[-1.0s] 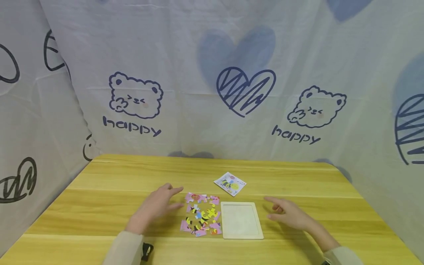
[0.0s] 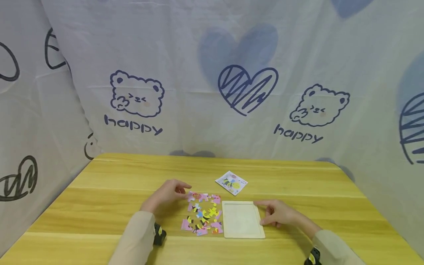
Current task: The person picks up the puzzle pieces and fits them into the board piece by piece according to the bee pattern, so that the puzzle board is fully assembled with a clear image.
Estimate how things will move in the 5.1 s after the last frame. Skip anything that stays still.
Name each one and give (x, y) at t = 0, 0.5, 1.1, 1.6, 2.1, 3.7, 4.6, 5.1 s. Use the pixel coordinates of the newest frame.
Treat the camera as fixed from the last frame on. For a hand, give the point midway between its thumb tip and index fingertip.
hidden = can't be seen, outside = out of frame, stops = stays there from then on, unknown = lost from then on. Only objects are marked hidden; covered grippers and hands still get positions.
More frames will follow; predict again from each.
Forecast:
pink corner puzzle piece with red patch: (193, 197) (193, 197) (192, 196) (191, 195) (189, 192) (226, 201) (229, 207) (229, 208)
left hand: (191, 189) (190, 188) (192, 192) (190, 193) (189, 188) (223, 194) (224, 199) (225, 204)

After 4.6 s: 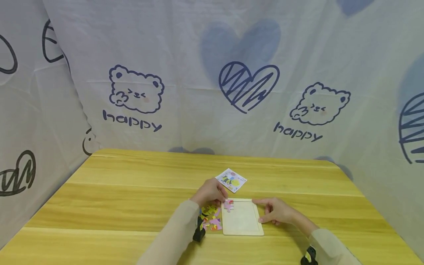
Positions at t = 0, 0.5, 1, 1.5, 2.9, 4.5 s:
left hand: (224, 196) (224, 201) (225, 202) (226, 202) (212, 187) (199, 191)

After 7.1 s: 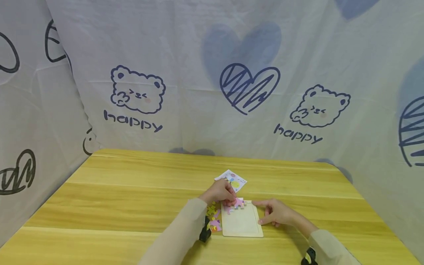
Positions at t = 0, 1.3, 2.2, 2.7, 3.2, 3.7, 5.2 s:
left hand: (232, 195) (232, 204) (234, 203) (235, 204) (233, 204) (232, 204) (213, 192)

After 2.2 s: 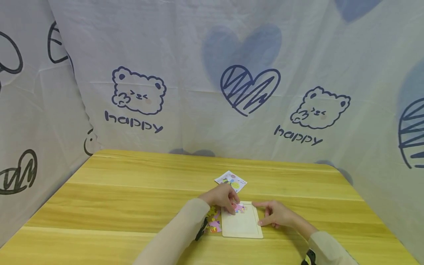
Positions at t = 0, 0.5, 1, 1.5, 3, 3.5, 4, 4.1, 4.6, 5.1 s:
left hand: (234, 205) (235, 205) (233, 205) (232, 205) (213, 192) (212, 194) (212, 195) (212, 195) (214, 192) (220, 187)

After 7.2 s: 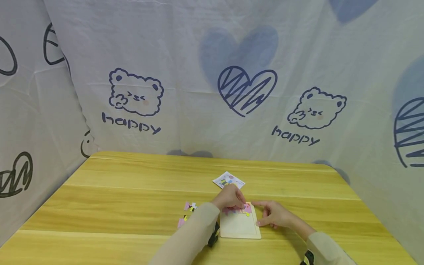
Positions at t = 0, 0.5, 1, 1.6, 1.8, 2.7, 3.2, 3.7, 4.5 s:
left hand: (242, 202) (241, 206) (241, 206) (240, 206) (240, 207) (239, 204) (230, 195) (217, 189) (195, 194)

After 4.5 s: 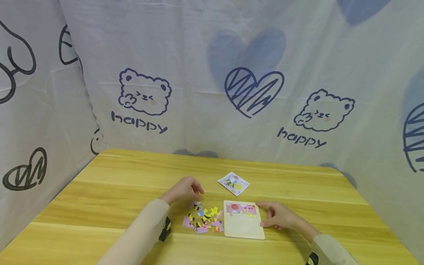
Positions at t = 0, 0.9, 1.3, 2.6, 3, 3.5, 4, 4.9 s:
pink puzzle piece with bee stripes: (195, 205) (196, 205) (195, 202) (213, 204) (223, 206) (232, 212) (232, 215) (233, 217)
left hand: (201, 193) (193, 200) (192, 199) (210, 194) (220, 196) (228, 203) (227, 207) (227, 211)

